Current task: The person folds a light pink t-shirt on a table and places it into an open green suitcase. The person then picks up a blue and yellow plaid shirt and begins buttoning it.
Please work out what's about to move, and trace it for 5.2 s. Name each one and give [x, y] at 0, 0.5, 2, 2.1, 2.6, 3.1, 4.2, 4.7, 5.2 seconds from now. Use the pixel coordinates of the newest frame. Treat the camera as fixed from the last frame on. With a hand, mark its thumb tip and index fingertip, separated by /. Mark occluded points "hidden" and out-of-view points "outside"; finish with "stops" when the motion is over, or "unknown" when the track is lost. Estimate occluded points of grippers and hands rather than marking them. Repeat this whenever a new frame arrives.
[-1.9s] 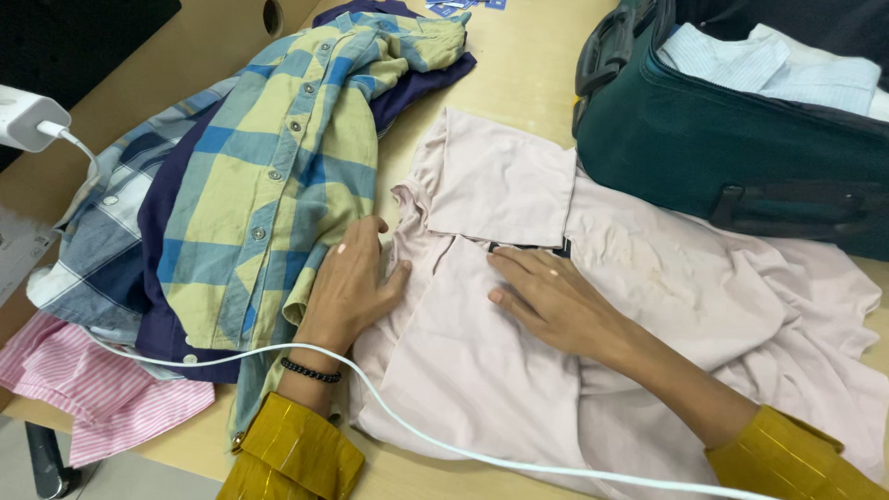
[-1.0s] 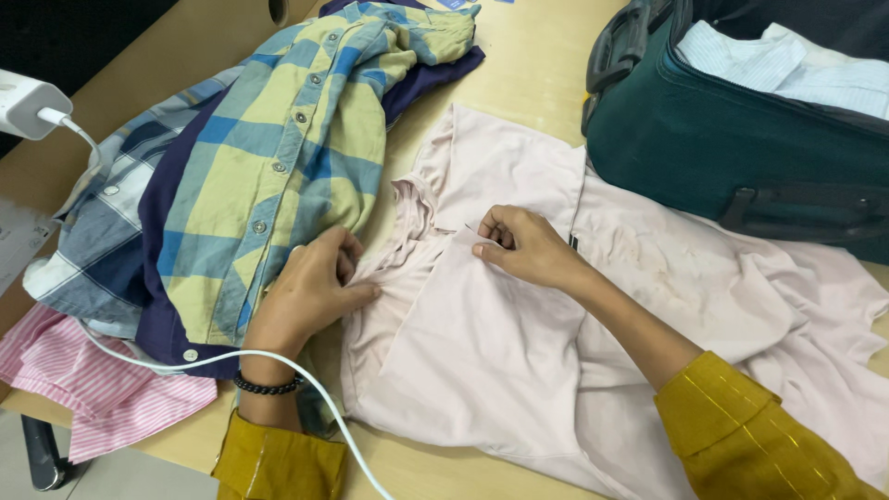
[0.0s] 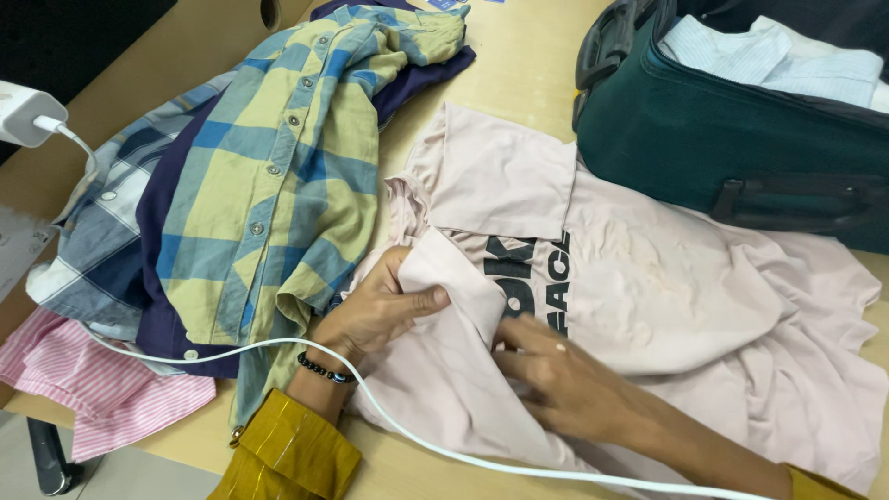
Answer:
light pink t-shirt: [597, 308] [596, 305] [612, 317] [607, 308] [600, 307] [599, 313] [621, 350] [582, 341] [584, 329]
left hand: [449, 294]/[458, 282] [449, 251]/[460, 250] [479, 290]/[479, 248] [510, 326]/[516, 286] [507, 371]/[524, 301] [503, 372]/[521, 301] [540, 338]/[541, 288] [595, 189]/[603, 169] [570, 188]/[585, 162]
right hand: [513, 403]/[490, 368] [572, 350]/[524, 348] [623, 376]/[641, 383] [644, 453]/[662, 432] outside/[879, 486] outside/[880, 499] [821, 356]/[827, 346] [821, 229]/[814, 262] [814, 276]/[824, 258]

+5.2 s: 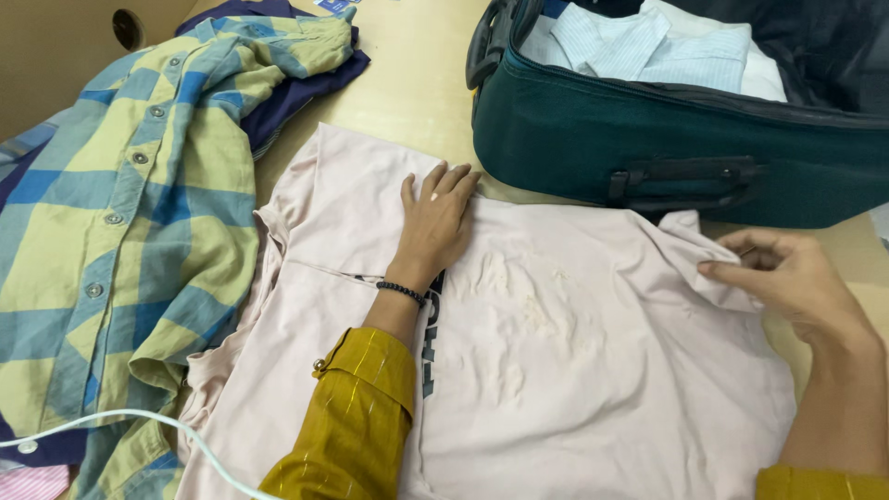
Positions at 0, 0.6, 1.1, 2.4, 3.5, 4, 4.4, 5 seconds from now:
light pink t-shirt: [493, 347] [490, 343] [490, 337] [510, 366] [497, 368] [512, 342] [515, 339] [520, 353]
left hand: [463, 202]/[476, 173] [459, 207]/[475, 163] [458, 192]/[463, 150] [323, 216]/[338, 212] [414, 236]/[392, 189] [436, 218]/[418, 170] [422, 316]/[423, 264] [430, 388]/[445, 342]
right hand: [708, 272]/[717, 252] [698, 269]/[740, 215] [812, 218]/[821, 213] [786, 288]/[781, 287] [672, 267]/[685, 232] [715, 255]/[785, 252] [581, 373]/[581, 339] outside

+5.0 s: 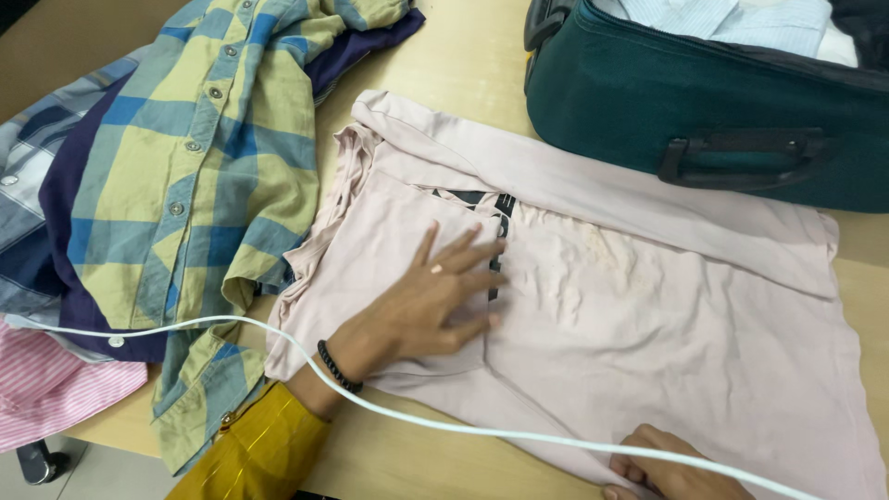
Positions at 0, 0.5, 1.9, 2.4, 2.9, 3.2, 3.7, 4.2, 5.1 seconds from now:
light pink t-shirt: [569, 299] [566, 296] [587, 268] [577, 260] [579, 261] [587, 245] [582, 255] stops
left hand: [486, 320]/[500, 281] [498, 379]/[483, 368] [375, 242]/[366, 227] [357, 202]/[351, 199] [410, 210]/[407, 181] [553, 296]/[543, 239] [504, 259]/[497, 205] [478, 239]/[469, 226] [474, 239]/[460, 199]
right hand: [602, 483]/[615, 460] [743, 493]/[738, 470] [808, 374]/[798, 370] [823, 358]/[821, 354] [811, 344]/[829, 305] [572, 316]/[590, 259] [720, 324]/[730, 287] [810, 339]/[811, 335] [797, 265]/[847, 271]

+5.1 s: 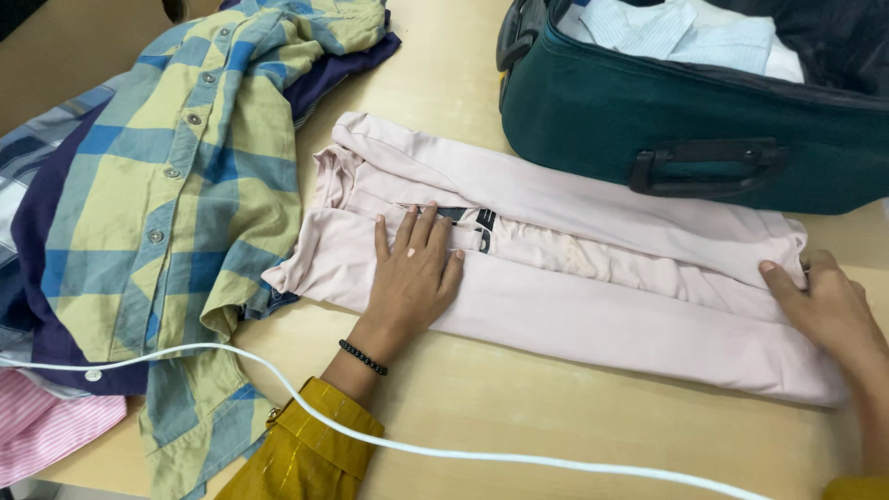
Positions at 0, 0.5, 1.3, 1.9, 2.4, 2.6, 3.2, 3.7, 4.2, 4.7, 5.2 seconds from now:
light pink t-shirt: [558, 261] [485, 246] [503, 260] [553, 285] [547, 290] [537, 285] [528, 277] [530, 283] [532, 278] [534, 289] [532, 276]
left hand: [458, 255]/[443, 217] [454, 252]/[440, 211] [479, 271]/[465, 228] [531, 327]/[517, 266] [532, 329]/[517, 268] [528, 328]/[514, 266] [559, 387]/[591, 351] [539, 395]/[565, 362] [567, 364]/[564, 333] [548, 213]/[526, 172] [558, 207]/[553, 196]
right hand: [761, 267]/[806, 271] [591, 186]/[590, 187] [628, 302]/[635, 257] [613, 252]/[638, 179] [585, 201]/[587, 169] [603, 203]/[606, 171] [641, 250]/[657, 218] [679, 233]/[682, 218] [693, 229]/[698, 216] [579, 446]/[548, 362] [603, 354]/[613, 327]

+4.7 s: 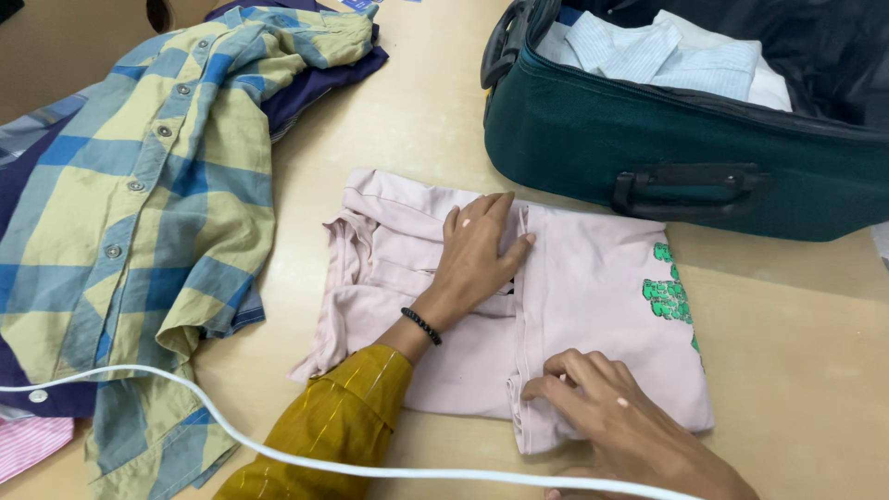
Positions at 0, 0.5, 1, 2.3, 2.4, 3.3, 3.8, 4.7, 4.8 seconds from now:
light pink t-shirt: [511, 317] [509, 304] [510, 310] [505, 314] [511, 316] [533, 335] [536, 349] [554, 345] [525, 350]
left hand: [528, 238]/[508, 195] [538, 231]/[534, 219] [516, 211]/[506, 197] [367, 237]/[363, 207] [375, 246]/[357, 222] [374, 248]/[347, 240] [380, 217]/[379, 187] [492, 289]/[447, 252] [456, 306]/[408, 272]
right hand: [552, 485]/[523, 394] [577, 390]/[587, 363] [518, 418]/[513, 389] [362, 426]/[358, 353] [370, 434]/[366, 362] [377, 445]/[372, 405] [502, 455]/[498, 412] [631, 380]/[669, 328] [617, 351]/[661, 294]

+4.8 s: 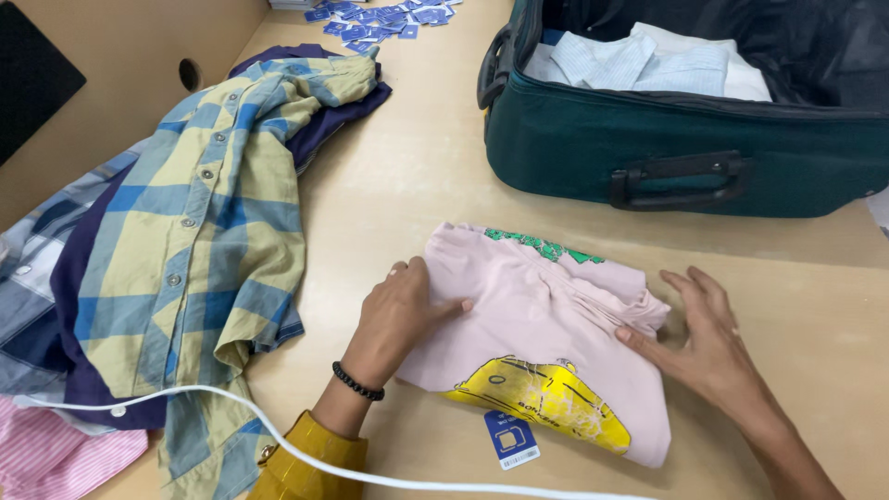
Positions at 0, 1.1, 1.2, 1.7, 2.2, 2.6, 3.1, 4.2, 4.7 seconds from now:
light pink t-shirt: [539, 340] [543, 313] [549, 305] [537, 309] [531, 314] [534, 324] [539, 328] [542, 302] [580, 253]
left hand: [470, 303]/[424, 276] [490, 259]/[485, 229] [531, 289]/[533, 253] [535, 313]/[516, 254] [509, 281]/[494, 236] [493, 280]/[475, 232] [531, 320]/[510, 264] [567, 261]/[601, 269] [469, 204]/[527, 178]
right hand: [627, 335]/[664, 278] [645, 256]/[665, 210] [593, 295]/[613, 235] [548, 339]/[579, 281] [577, 305]/[608, 254] [574, 307]/[609, 258] [641, 256]/[659, 236] [693, 244]/[635, 234] [659, 261]/[597, 250]

